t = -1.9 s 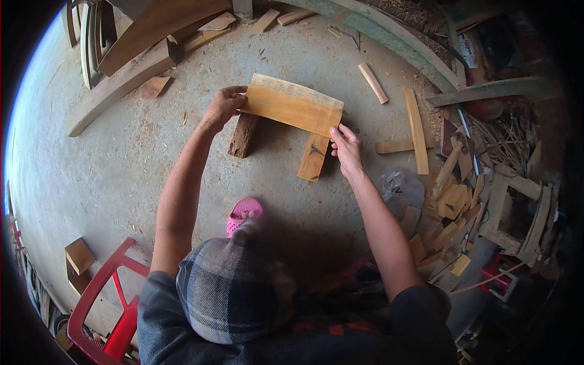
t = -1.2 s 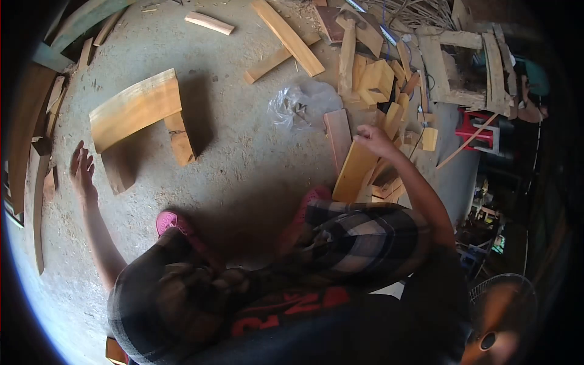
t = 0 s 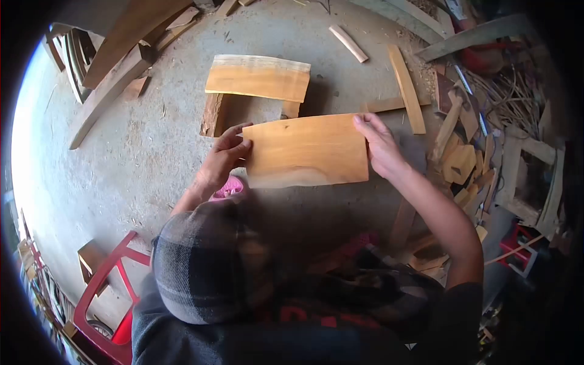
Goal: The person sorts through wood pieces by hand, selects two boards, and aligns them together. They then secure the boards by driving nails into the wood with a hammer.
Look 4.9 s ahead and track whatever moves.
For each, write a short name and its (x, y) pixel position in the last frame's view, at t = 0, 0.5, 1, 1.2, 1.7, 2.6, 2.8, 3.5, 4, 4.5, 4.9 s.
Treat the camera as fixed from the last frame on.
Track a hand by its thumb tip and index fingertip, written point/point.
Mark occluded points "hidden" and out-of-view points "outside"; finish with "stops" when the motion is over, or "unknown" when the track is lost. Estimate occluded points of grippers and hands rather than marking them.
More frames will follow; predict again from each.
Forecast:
wider yellow board with a knot and wavy pale edge: (306, 151) (228, 121) (225, 118) (229, 117) (234, 117) (254, 119) (257, 118) (263, 119) (262, 118) (259, 118) (252, 122)
left hand: (249, 140)/(251, 128) (206, 110)/(203, 103) (203, 105)/(201, 97) (204, 104)/(202, 95) (203, 96)/(208, 95) (204, 87)/(207, 96) (204, 86)/(207, 97) (207, 86)/(208, 99) (206, 87)/(208, 97) (206, 87)/(209, 93) (202, 93)/(205, 94)
right hand: (357, 118)/(354, 119) (286, 121)/(293, 110) (282, 121)/(291, 107) (283, 122)/(293, 107) (306, 107)/(300, 107) (287, 142)/(263, 154) (293, 139)/(270, 139) (295, 138)/(277, 135) (295, 137)/(276, 134) (305, 138)/(277, 141) (309, 129)/(308, 117)

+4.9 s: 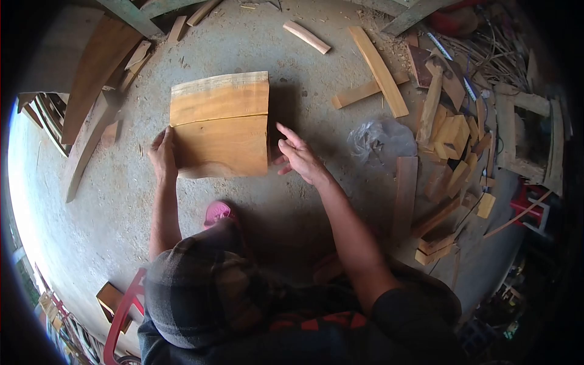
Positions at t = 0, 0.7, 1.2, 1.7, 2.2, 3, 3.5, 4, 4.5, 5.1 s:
narrower yellow board with a straight pale edge: (219, 97) (219, 97) (219, 97) (219, 97) (219, 97) (219, 98) (214, 101) (218, 101) (216, 99) (240, 97)
wider yellow board with a knot and wavy pale edge: (220, 147) (218, 148) (220, 148) (214, 147) (204, 151) (178, 156) (176, 155) (177, 155) (177, 154) (177, 149)
left hand: (168, 128)/(172, 127) (169, 126)/(172, 127) (169, 128)/(173, 129) (169, 129)/(172, 129) (174, 167)/(188, 171) (168, 167)/(191, 162) (168, 166)/(187, 162) (168, 166)/(189, 162) (169, 166)/(187, 162) (153, 133)/(161, 130)
right hand: (279, 141)/(277, 127) (273, 136)/(269, 108) (273, 120)/(275, 102) (259, 122)/(270, 102) (260, 100)/(273, 87) (157, 103)/(188, 89) (169, 111)/(187, 100) (170, 112)/(193, 96) (162, 106)/(189, 94) (248, 73)/(252, 67)

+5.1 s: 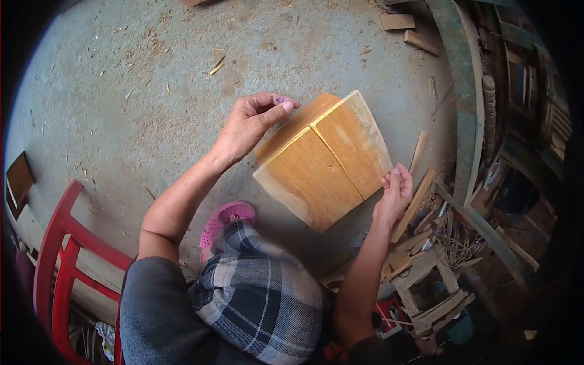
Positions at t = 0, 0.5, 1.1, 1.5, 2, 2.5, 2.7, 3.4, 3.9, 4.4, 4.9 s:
wider yellow board with a knot and wavy pale edge: (309, 179) (321, 191) (324, 196) (322, 195) (315, 181) (309, 171) (308, 167) (307, 170) (302, 165) (319, 186) (318, 183)
left hand: (290, 106)/(295, 108) (327, 124)/(317, 116) (328, 128)/(314, 120) (325, 125)/(309, 116) (318, 118)/(301, 108) (318, 119)/(299, 107) (318, 117)/(299, 105) (319, 120)/(299, 110) (303, 120)/(296, 108) (300, 136)/(305, 120) (296, 131)/(301, 116)
right hand: (395, 170)/(399, 164) (370, 196)/(369, 190) (359, 199)/(367, 191) (358, 202)/(366, 198) (352, 209)/(361, 200) (321, 221)/(339, 211) (307, 221)/(337, 214) (306, 216)/(350, 212) (345, 221)/(363, 208) (351, 212)/(369, 199) (349, 213)/(367, 200)

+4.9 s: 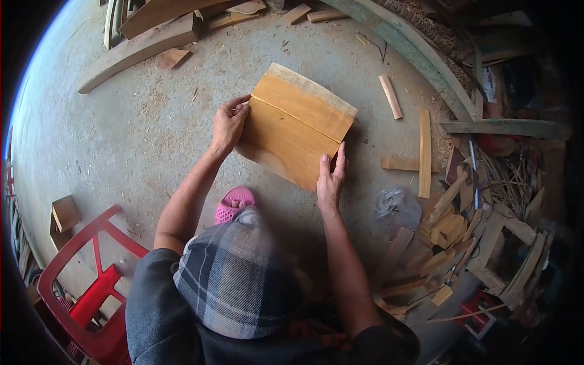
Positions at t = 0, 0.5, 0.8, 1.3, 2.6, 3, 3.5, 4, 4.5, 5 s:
narrower yellow board with a straight pale edge: (304, 102) (304, 102) (304, 102) (304, 102) (304, 102) (304, 102) (304, 102) (311, 103) (314, 106) (321, 110)
left hand: (246, 106)/(249, 98) (246, 106)/(248, 98) (259, 107)/(253, 89) (324, 134)/(333, 122) (322, 133)/(333, 124) (316, 129)/(330, 123) (322, 131)/(335, 125) (357, 113)/(351, 105) (353, 112)/(344, 107) (354, 113)/(345, 109)
right hand: (325, 155)/(343, 143) (325, 154)/(343, 142) (332, 156)/(342, 143) (339, 160)/(340, 153) (310, 190)/(303, 193) (300, 191)/(295, 193) (297, 184)/(298, 185) (322, 184)/(309, 184) (309, 181)/(302, 182) (310, 181)/(304, 183)

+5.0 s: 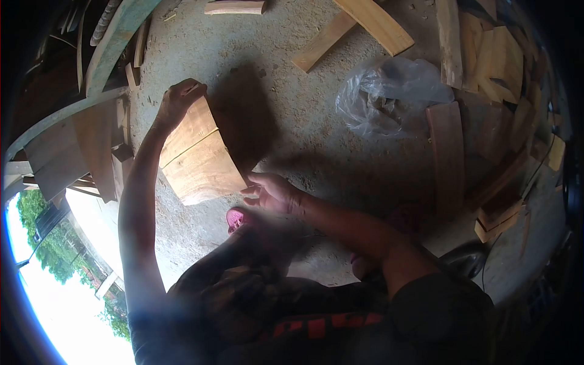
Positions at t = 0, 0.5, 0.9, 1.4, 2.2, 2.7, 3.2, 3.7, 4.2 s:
narrower yellow board with a straight pale edge: (185, 124) (185, 123) (185, 124) (185, 125) (176, 127) (173, 130) (179, 127) (170, 136) (178, 130)
left hand: (203, 88)/(201, 91) (201, 87)/(201, 91) (201, 87)/(200, 92) (201, 86)/(202, 91) (155, 151)/(140, 150) (163, 160)/(159, 158) (164, 161)/(161, 156) (163, 162)/(162, 156) (153, 167)/(161, 162)
right hand: (247, 175)/(244, 180) (246, 174)/(243, 179) (247, 173)/(239, 179) (247, 173)/(240, 180) (234, 142)/(225, 122) (222, 145)/(217, 123) (213, 117)/(215, 95) (207, 109)/(210, 95) (206, 124)/(214, 105)

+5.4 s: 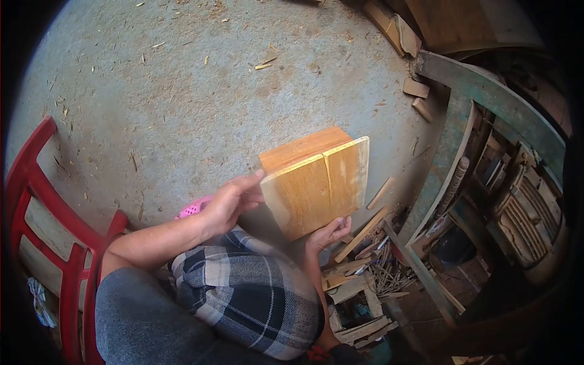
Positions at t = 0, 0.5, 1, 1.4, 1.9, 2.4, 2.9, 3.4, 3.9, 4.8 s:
left hand: (260, 174)/(266, 184) (268, 192)/(264, 184) (268, 192)/(263, 185) (268, 192)/(263, 185) (266, 164)/(265, 173) (273, 167)/(281, 174) stops
right hand: (341, 219)/(347, 214) (366, 154)/(375, 147) (361, 155)/(366, 147) (360, 155)/(367, 147) (361, 154)/(366, 147) (360, 154)/(366, 146) (360, 154)/(366, 146) (352, 131)/(351, 133) (348, 134)/(360, 134) (354, 132)/(365, 136)

